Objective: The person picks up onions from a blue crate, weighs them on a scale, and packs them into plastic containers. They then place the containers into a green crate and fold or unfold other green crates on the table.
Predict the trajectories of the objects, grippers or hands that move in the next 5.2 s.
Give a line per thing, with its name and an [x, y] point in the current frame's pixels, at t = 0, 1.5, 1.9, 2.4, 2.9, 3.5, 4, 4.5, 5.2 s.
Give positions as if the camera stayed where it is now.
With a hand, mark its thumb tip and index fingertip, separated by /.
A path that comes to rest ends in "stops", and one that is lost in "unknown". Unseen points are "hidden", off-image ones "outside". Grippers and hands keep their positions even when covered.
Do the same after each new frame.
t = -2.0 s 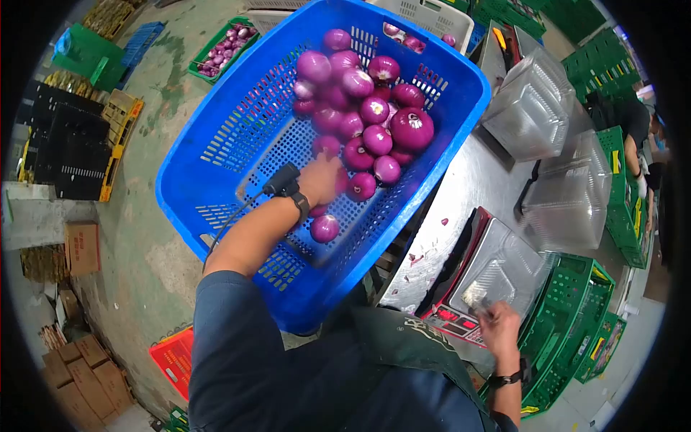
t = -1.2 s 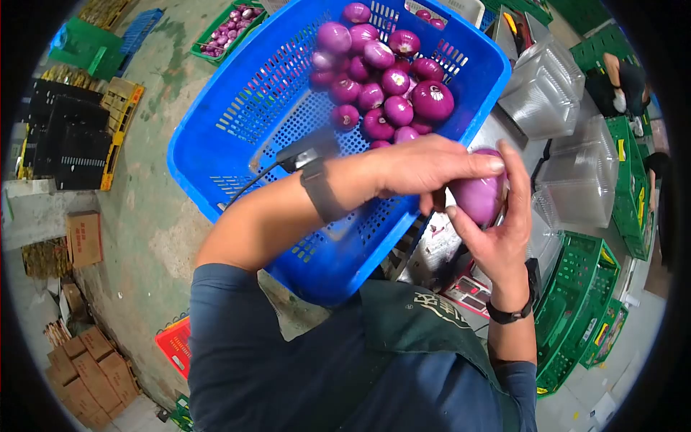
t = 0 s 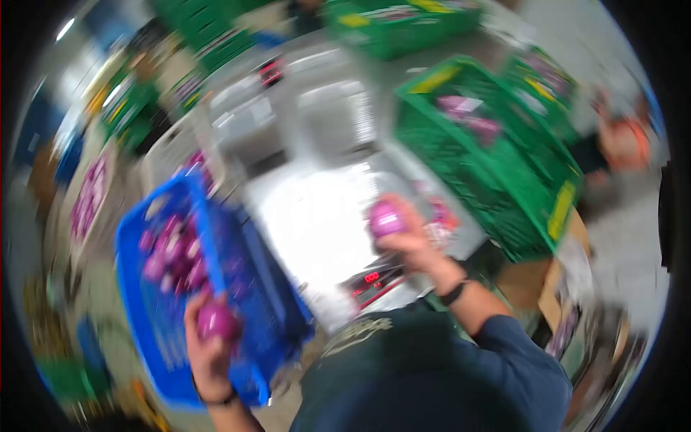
clear plastic clamshell container: [351, 221] [351, 221] [353, 225] [357, 241] [433, 189] [531, 154] [510, 156] stops
striped purple onion: [388, 219] [370, 235] [370, 235] [370, 235] [449, 173] [539, 143] [516, 146] hidden hidden
smooth purple onion: [217, 322] [343, 254] [343, 254] [343, 254] [413, 206] [532, 161] [513, 160] hidden hidden
left hand: [223, 342]/[202, 295] [327, 272]/[305, 260] [319, 283]/[315, 277] [333, 279]/[330, 282] [401, 258]/[393, 253] [261, 299]/[253, 295] [254, 335]/[240, 339] [186, 342]/[179, 346] [175, 273]/[166, 272]
right hand: [381, 241]/[380, 200] [388, 211]/[392, 194] [369, 181]/[374, 167] [408, 250]/[397, 226] [462, 185]/[469, 156] [537, 146]/[548, 142] [504, 165]/[516, 146] [489, 116]/[490, 103] [334, 106]/[340, 101]

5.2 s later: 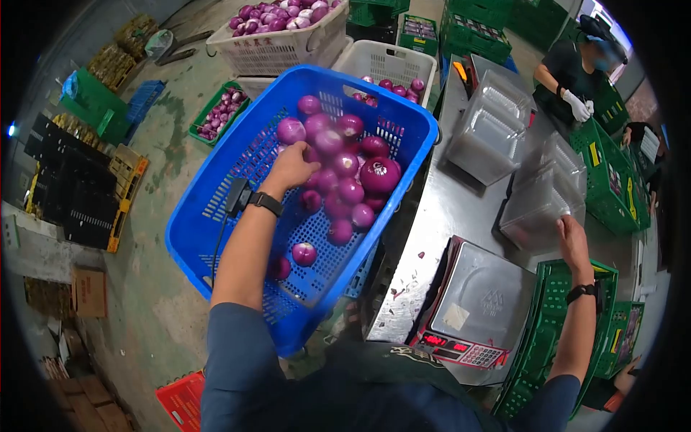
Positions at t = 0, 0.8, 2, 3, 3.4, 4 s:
clear plastic clamshell container: [548, 189] [483, 290] [483, 294] [483, 294] [483, 294] [474, 290]
light purple onion: hidden [336, 148] [517, 320] [493, 323] [481, 320] [488, 320]
dark purple onion: hidden hidden [344, 130] [468, 326] [467, 320] [466, 319]
left hand: [317, 164]/[306, 151] [330, 158]/[341, 126] [335, 122]/[356, 114] [469, 352]/[483, 320] [475, 333]/[485, 311] [425, 318]/[421, 306]
right hand: [559, 222]/[562, 223] [446, 335]/[465, 314] [536, 320]/[526, 301] [489, 348]/[518, 322] [485, 342]/[501, 321] [530, 295]/[531, 288]

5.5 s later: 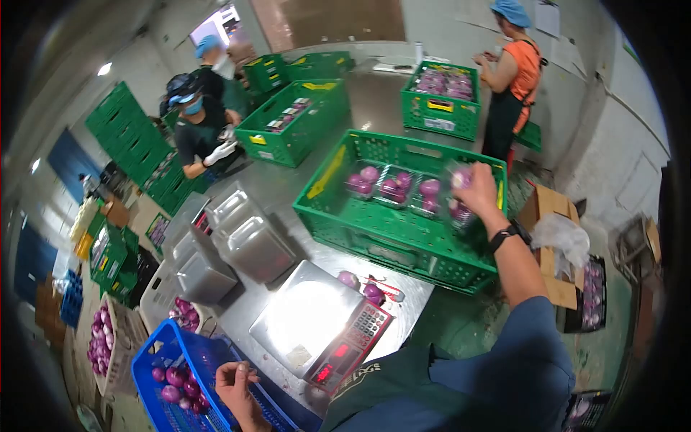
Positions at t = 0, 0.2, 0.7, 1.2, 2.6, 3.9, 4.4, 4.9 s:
clear plastic clamshell container: [463, 199] [466, 213] hidden hidden hidden hidden hidden [468, 209]
light purple onion: [463, 179] [466, 200] hidden hidden hidden hidden hidden hidden
pale purple onion: hidden hidden hidden hidden [164, 376] [273, 338] [286, 333] [286, 331]
round purple onion: hidden hidden hidden hidden hidden [188, 354] [175, 353] [175, 374]
left hand: [242, 365]/[239, 366] [219, 368]/[217, 371] [143, 396]/[145, 401] [179, 418]/[182, 422] [155, 384]/[156, 369] [188, 353]/[180, 359] [174, 355]/[167, 349] [186, 391]/[159, 361]
right hand: [456, 190]/[470, 175] [466, 198]/[477, 185] [447, 208]/[451, 193] [271, 246]/[266, 236] [265, 384]/[242, 354] [265, 358]/[262, 321] [279, 356]/[273, 317] [279, 356]/[274, 315]

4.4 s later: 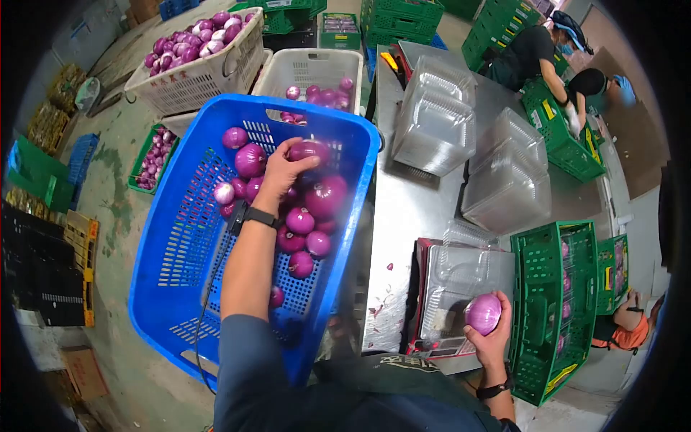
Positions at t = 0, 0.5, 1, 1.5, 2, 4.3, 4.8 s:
clear plastic clamshell container: [459, 286] [459, 286] [459, 286] [449, 289] [461, 317] [552, 256] [552, 256]
round purple onion: [309, 154] [402, 269] [461, 330] [445, 323] [445, 323] hidden hidden
left hand: [318, 163]/[304, 140] [420, 332]/[417, 230] [466, 349]/[480, 321] [433, 344]/[418, 323] [424, 346]/[419, 344] unknown
right hand: [466, 328]/[498, 292] [483, 341]/[511, 302] [481, 343]/[508, 306] [488, 289]/[499, 268] [485, 353]/[492, 320] unknown

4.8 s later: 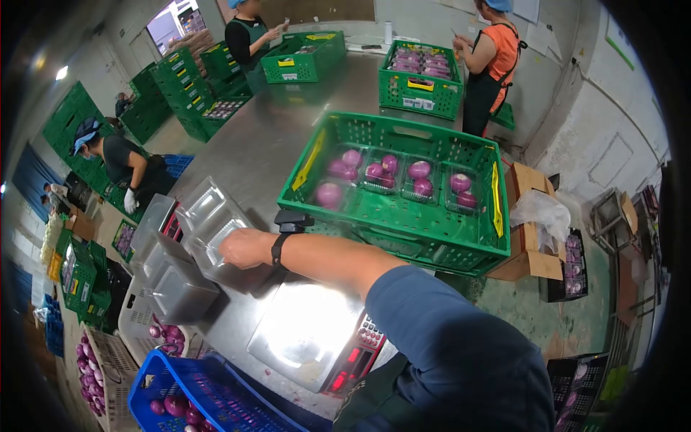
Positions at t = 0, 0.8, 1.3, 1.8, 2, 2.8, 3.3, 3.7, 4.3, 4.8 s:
clear plastic clamshell container: hidden [308, 334] [300, 348] [295, 346] stops
purple onion with pale end: hidden hidden [219, 403] [184, 412] [216, 400] [279, 357] [289, 350] [314, 339] [324, 352] [320, 346]
glossy purple onion: hidden hidden hidden hidden hidden [229, 414] [220, 427] [189, 420] [308, 374] [299, 371]

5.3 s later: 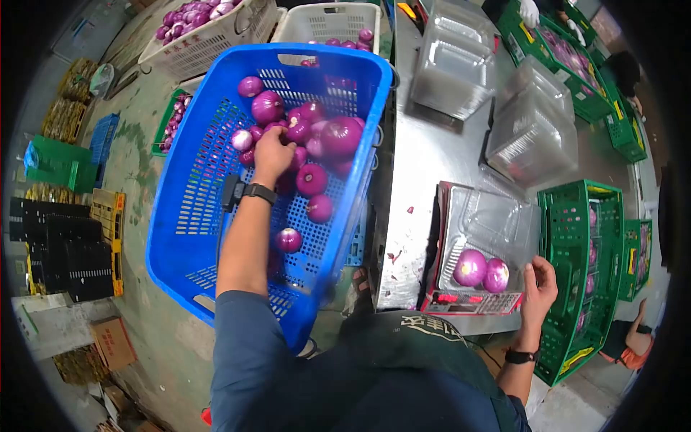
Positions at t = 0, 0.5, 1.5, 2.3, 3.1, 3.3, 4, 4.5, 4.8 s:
clear plastic clamshell container: [486, 248] [486, 248] [486, 248] [486, 248] [486, 248] [486, 248] [486, 248] [480, 259] [484, 287]
purple onion with pale end: [496, 275] [496, 275] [496, 275] hidden hidden hidden [489, 297] stops
glossy purple onion: [470, 268] [470, 268] [470, 268] [493, 288] hidden hidden [479, 292] [465, 287] [465, 287]
pointed purple onion: [298, 130] [305, 112] [496, 259] [524, 264] [498, 268] [492, 269] stops
left hand: [294, 144]/[286, 131] [313, 123]/[299, 106] [506, 252]/[499, 248] [495, 311]/[502, 286] [489, 319]/[495, 300] [482, 306]/[488, 302] [485, 295]/[498, 276] [447, 298]/[439, 281] [442, 303]/[441, 303]
right hand: [529, 268]/[534, 261] [529, 266]/[534, 260] [513, 310]/[539, 266] [524, 280]/[533, 259] [493, 287]/[520, 262] [490, 292]/[518, 264] [508, 308]/[523, 295] [527, 253]/[537, 229] [511, 334]/[523, 295]

